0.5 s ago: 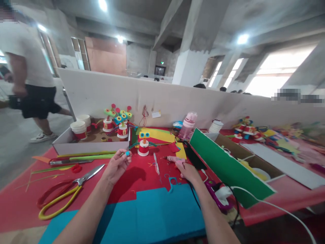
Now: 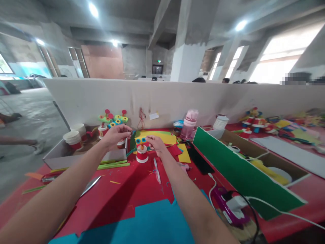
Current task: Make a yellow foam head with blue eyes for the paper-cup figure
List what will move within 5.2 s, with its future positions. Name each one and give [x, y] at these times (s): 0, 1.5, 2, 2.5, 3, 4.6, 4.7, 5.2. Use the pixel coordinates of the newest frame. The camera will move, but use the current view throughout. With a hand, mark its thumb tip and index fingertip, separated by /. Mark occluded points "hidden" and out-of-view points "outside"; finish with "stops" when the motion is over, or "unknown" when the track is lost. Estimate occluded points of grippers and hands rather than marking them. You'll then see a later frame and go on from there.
small blue and yellow foam piece: [131, 131] hidden hidden hidden [141, 135] stops
left hand: [132, 134]/[131, 131] [139, 136]/[144, 132] [139, 137]/[144, 132] [140, 138]/[145, 133] [124, 135]/[126, 129] [138, 136]/[142, 135] [139, 138]/[143, 137] [138, 140]/[143, 138]
right hand: [145, 138]/[146, 138] [143, 138]/[146, 142] [143, 138]/[146, 141] [143, 138]/[146, 141] [167, 136]/[165, 141] [145, 140]/[142, 136] stops

